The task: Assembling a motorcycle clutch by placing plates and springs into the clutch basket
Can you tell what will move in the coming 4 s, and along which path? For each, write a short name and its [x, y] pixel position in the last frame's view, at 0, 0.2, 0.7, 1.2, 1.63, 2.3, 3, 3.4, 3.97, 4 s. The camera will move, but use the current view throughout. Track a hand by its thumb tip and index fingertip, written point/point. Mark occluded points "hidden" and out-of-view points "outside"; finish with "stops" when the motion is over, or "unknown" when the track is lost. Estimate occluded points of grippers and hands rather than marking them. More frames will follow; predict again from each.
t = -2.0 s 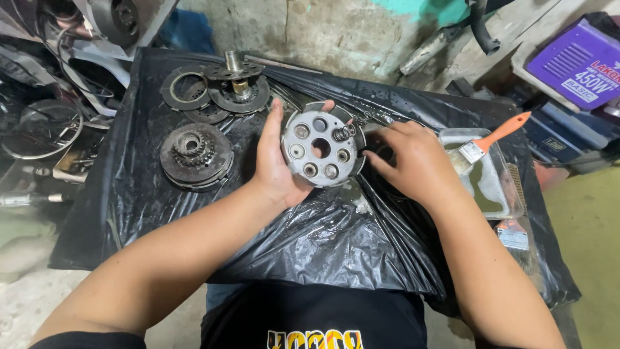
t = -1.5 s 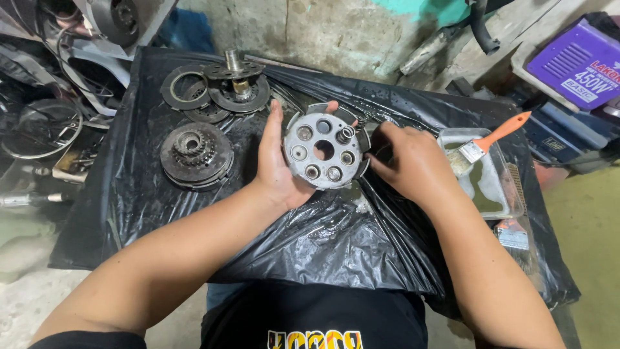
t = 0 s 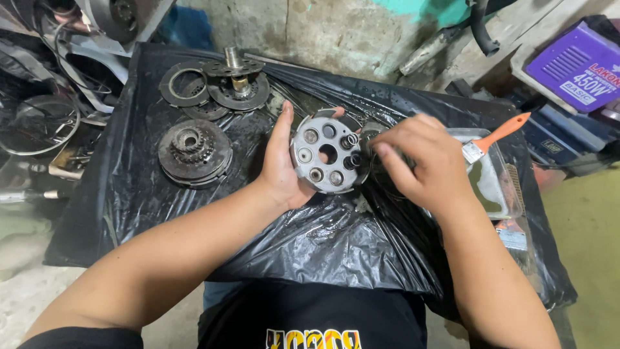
silver clutch basket: [328, 153] [329, 151] [323, 148] [323, 147] [323, 149] [329, 157] [335, 162] [341, 172] [349, 170] [348, 170]
coil spring: [353, 161] [352, 160] [348, 155] [347, 155] [346, 157] [352, 165] [358, 173] [364, 185] [372, 183] [371, 183]
coil spring: hidden hidden hidden hidden hidden [338, 180] [343, 187] [348, 198] [355, 197] [356, 197]
left hand: [289, 102]/[345, 110] [286, 103]/[343, 109] [277, 99]/[336, 101] [278, 99]/[336, 100] [281, 101]/[336, 104] [291, 105]/[342, 113] [299, 109]/[352, 119] [313, 115]/[362, 124] [317, 117]/[366, 125] [317, 117]/[366, 125]
right hand: [376, 148]/[372, 146] [385, 133]/[384, 124] [364, 162]/[367, 141] [368, 164]/[372, 145] [361, 162]/[365, 138] [346, 190]/[334, 174] [374, 135]/[372, 127] [374, 142]/[377, 148] [381, 139]/[386, 147] [381, 139]/[387, 147]

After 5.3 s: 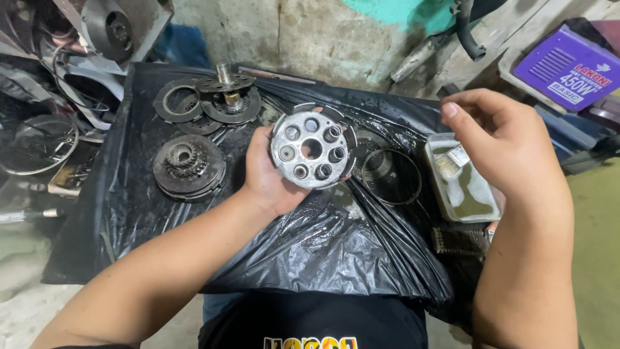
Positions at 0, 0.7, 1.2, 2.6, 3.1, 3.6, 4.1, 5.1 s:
silver clutch basket: [312, 148] [301, 140] [306, 143] [321, 164] [324, 165] [322, 172] [322, 172] [330, 172]
coil spring: [337, 154] [326, 145] [331, 148] hidden [346, 172] hidden hidden [352, 182]
coil spring: [324, 172] [314, 162] [318, 166] [333, 187] [334, 188] [338, 193] stops
coil spring: hidden hidden hidden [323, 143] [328, 139] [313, 151] [314, 150] [319, 153]
left hand: [280, 126]/[322, 108] [270, 98]/[292, 112] [275, 106]/[304, 110] [302, 130]/[325, 138] [301, 129]/[326, 141] [304, 138]/[331, 144] [304, 136]/[332, 144] [314, 133]/[326, 154]
right hand: [449, 110]/[445, 108] [374, 130]/[372, 119] [354, 145]/[356, 127] [332, 145]/[334, 142] [343, 138]/[342, 134] [320, 153]/[324, 149] [322, 154]/[325, 151] [345, 151]/[345, 139]

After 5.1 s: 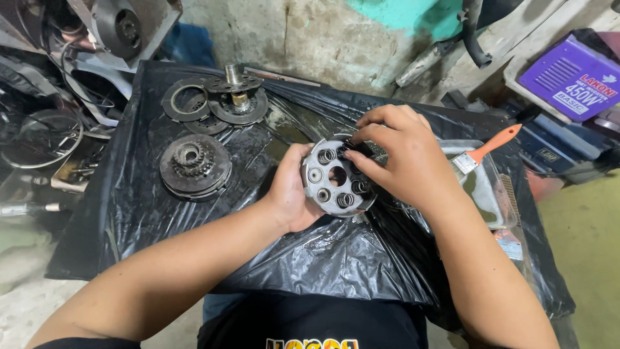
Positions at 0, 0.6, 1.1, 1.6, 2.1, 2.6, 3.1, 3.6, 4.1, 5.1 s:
silver clutch basket: [338, 175] [337, 175] [315, 147] [312, 143] [312, 145] [323, 157] [325, 165] [325, 170] [330, 175] [332, 172]
coil spring: [360, 186] [359, 183] [340, 151] [336, 148] [336, 149] [347, 165] hidden hidden hidden hidden
coil spring: [345, 201] [345, 198] [329, 168] [325, 164] [326, 167] [336, 180] [337, 190] [338, 198] stops
coil spring: [327, 156] [326, 154] [296, 132] [292, 127] [294, 129] [309, 138] [319, 145] [322, 151] stops
coil spring: [346, 150] [343, 151] [314, 122] [311, 118] [312, 120] [328, 134] [336, 141] hidden hidden [344, 148]
left hand: [324, 135]/[335, 157] [315, 138]/[341, 149] [280, 116]/[323, 105] [281, 98]/[307, 112] [285, 99]/[310, 115] [298, 116]/[325, 127] [303, 136]/[328, 144] [308, 138]/[340, 138] [312, 142]/[329, 154] [311, 139]/[342, 147]
right hand: [353, 155]/[353, 142] [350, 156]/[351, 149] [373, 131]/[370, 117] [363, 164]/[362, 142] [367, 156]/[367, 137] [369, 155]/[346, 135] [341, 192]/[329, 182] [337, 201]/[322, 185] [325, 172]/[318, 167] [342, 201]/[333, 189]

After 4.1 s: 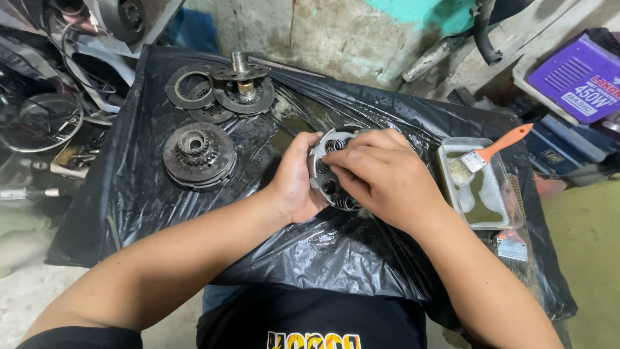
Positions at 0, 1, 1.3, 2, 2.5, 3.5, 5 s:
silver clutch basket: [337, 169] [340, 166] [340, 167] [341, 170] [346, 171] [350, 177] [399, 169]
coil spring: hidden hidden hidden hidden [368, 183] [371, 191] [426, 175]
coil spring: [345, 201] [343, 197] [343, 198] [349, 196] [353, 195] [354, 203] [411, 191]
coil spring: [334, 146] [333, 144] [332, 143] [335, 149] [336, 149] [341, 154] [383, 151]
coil spring: hidden [353, 142] [352, 141] [354, 145] [355, 147] [361, 153] [400, 145]
coil spring: [324, 165] [324, 162] [322, 162] [326, 166] [325, 166] [329, 171] [380, 169]
coil spring: hidden hidden [332, 186] [333, 187] [333, 188] [336, 194] [391, 187]
left hand: [320, 134]/[337, 147] [319, 131]/[351, 140] [319, 131]/[355, 130] [322, 134]/[347, 147] [320, 133]/[356, 143] [341, 131]/[358, 150] [353, 159]/[363, 144]
right hand: [334, 165]/[327, 160] [352, 196]/[343, 183] [351, 198]/[340, 189] [341, 183]/[340, 177] [370, 144]/[371, 146] [384, 151]/[388, 155] [436, 162]/[439, 177]

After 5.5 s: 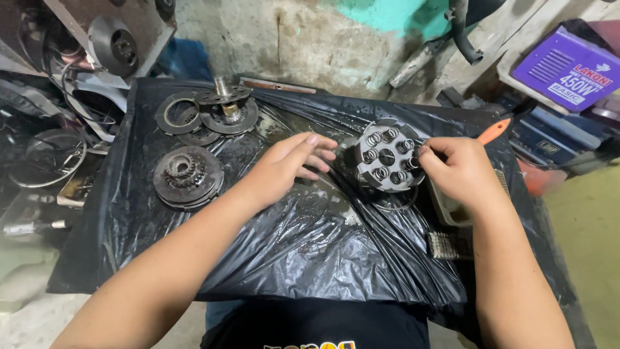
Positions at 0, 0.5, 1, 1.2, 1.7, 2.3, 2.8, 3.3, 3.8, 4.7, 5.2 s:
silver clutch basket: [388, 157] [391, 154] [384, 160] [380, 165] [402, 133] [396, 143] [374, 204] [370, 210] stops
coil spring: [412, 163] [414, 161] [408, 168] [404, 170] hidden hidden [396, 198] [391, 203] stops
coil spring: [398, 176] [400, 174] [394, 180] [391, 184] hidden hidden [394, 216] [389, 222] stops
coil spring: [374, 140] [378, 135] [370, 142] [365, 148] hidden hidden [354, 195] [350, 206] stops
coil spring: [390, 135] [395, 133] [386, 137] [381, 142] hidden hidden [365, 183] [359, 192] stops
coil spring: [369, 156] [373, 151] [365, 158] [361, 164] hidden hidden [360, 214] [356, 224] stops
coil spring: [380, 174] [382, 169] [376, 176] [373, 181] hidden hidden [377, 224] [375, 231] stops
left hand: [313, 139]/[333, 146] [306, 131]/[321, 130] [319, 147]/[328, 139] [323, 153]/[327, 134] [324, 156]/[323, 129] [323, 155]/[315, 120] [322, 154]/[312, 119] [320, 152]/[312, 118] [322, 153]/[313, 120] [322, 155]/[318, 125] [328, 159]/[331, 141]
right hand: [424, 153]/[429, 168] [428, 153]/[430, 167] [419, 154]/[420, 166] [417, 156]/[417, 168] [438, 143]/[434, 157] [434, 146]/[433, 164] [402, 182]/[406, 191] [392, 188]/[395, 195] [390, 189]/[390, 191] [390, 179]/[389, 173] [408, 153]/[406, 153]

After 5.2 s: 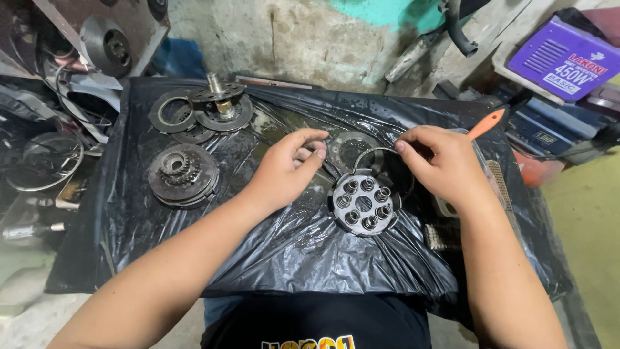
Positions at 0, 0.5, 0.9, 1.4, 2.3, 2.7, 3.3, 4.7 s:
perforated clutch plate with shaft: [216, 92] [216, 92] [216, 92] [216, 92] [219, 92] [219, 93] [222, 75] [375, 205]
left hand: [321, 153]/[324, 134] [319, 153]/[324, 136] [287, 125]/[296, 109] [226, 122]/[221, 116] [225, 80]/[213, 84] [227, 83]/[210, 87] [227, 67]/[211, 59] [380, 212]/[373, 196]

